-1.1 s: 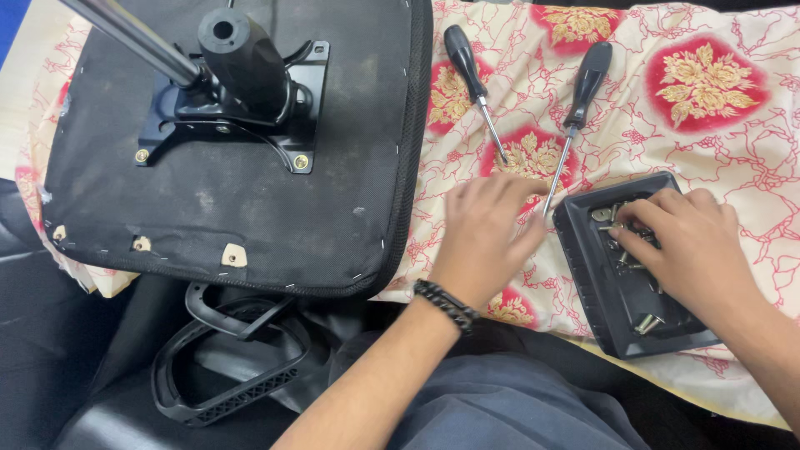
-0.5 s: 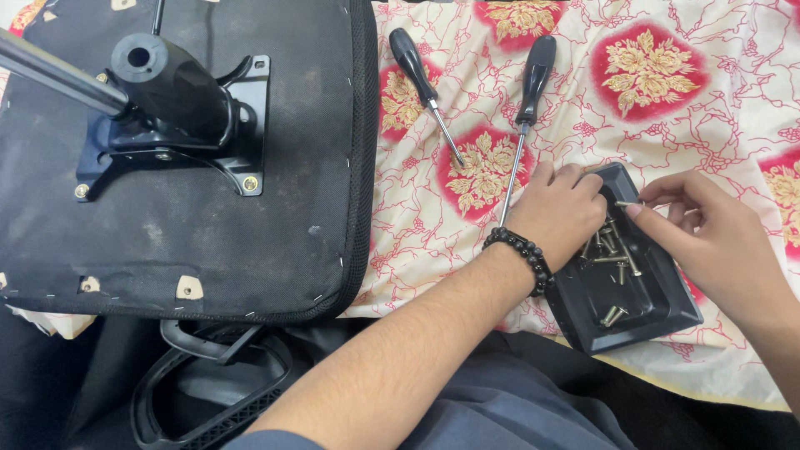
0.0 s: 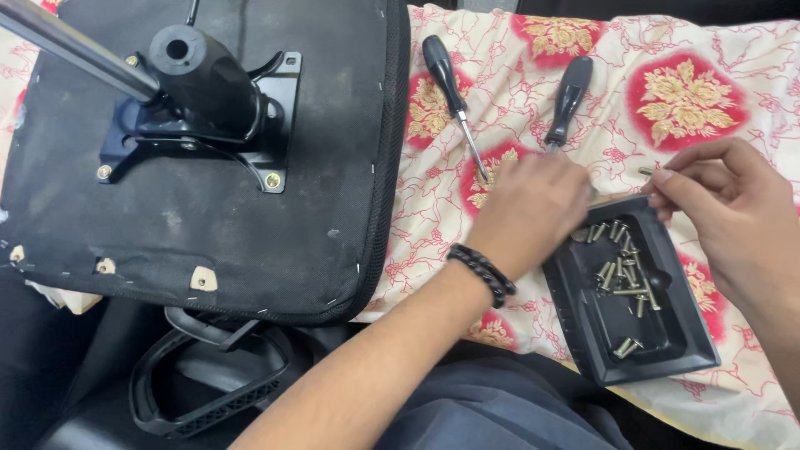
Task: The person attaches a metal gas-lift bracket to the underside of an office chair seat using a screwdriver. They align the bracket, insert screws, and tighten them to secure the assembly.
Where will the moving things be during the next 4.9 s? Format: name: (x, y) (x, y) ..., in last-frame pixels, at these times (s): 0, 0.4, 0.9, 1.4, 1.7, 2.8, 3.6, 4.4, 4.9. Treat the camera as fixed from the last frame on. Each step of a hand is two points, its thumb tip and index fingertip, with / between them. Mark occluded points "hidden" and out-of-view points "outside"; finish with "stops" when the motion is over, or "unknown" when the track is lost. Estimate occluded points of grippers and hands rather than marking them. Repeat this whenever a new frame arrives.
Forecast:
metal screw: (648, 171) (423, 67) (362, 52) (317, 41) (319, 30) (321, 40) (312, 39) (305, 48) hidden
flat metal washer: hidden (347, 76) hidden hidden hidden hidden (289, 43) stops
left hand: (583, 194)/(573, 190) (350, 71)/(348, 75) (313, 43)/(316, 48) (325, 83)/(285, 40) (315, 76)/(292, 45) (335, 57)/(302, 50) (348, 93)/(301, 57) (349, 85)/(302, 60) (350, 84)/(297, 58)
right hand: (664, 176)/(672, 163) (430, 59)/(432, 43) (326, 43)/(330, 45) (316, 53)/(317, 42) (315, 48)/(317, 38) (323, 31)/(322, 29) (320, 33)/(319, 24) (309, 51)/(303, 37) (304, 57)/(307, 41)

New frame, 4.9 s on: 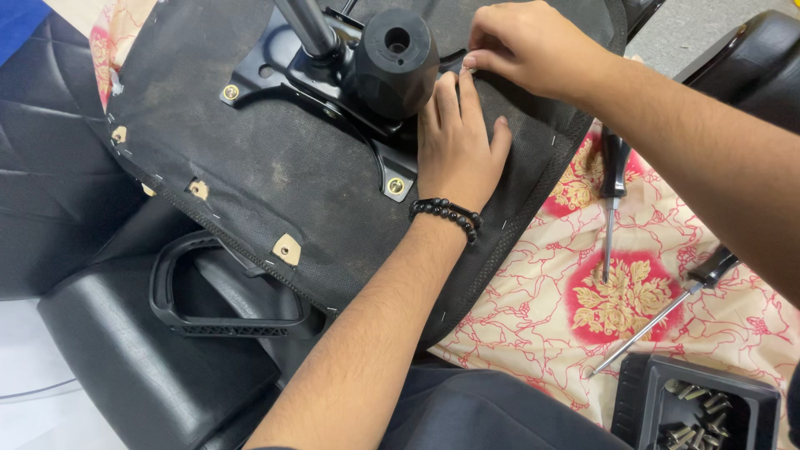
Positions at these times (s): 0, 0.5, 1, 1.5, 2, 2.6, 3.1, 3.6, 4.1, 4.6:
short black-handled screwdriver: (612, 191) (612, 191) (612, 191) (612, 191) (612, 191) (612, 191) (632, 204) (679, 38) outside outside
left hand: (501, 121)/(461, 68) (499, 120)/(457, 68) (500, 121)/(455, 68) (501, 121)/(461, 65) (503, 123)/(462, 66) (506, 124)/(460, 65) (501, 114)/(483, 54) (478, 94)/(473, 49) (487, 80)/(470, 48) (504, 53)/(488, 30)
right hand: (465, 64)/(478, 47) (449, 52)/(472, 45) (468, 69)/(491, 52) (457, 62)/(476, 37) (476, 73)/(484, 52) (508, 52)/(514, 16) (615, 173)/(639, 160) (738, 10)/(711, 17) outside outside

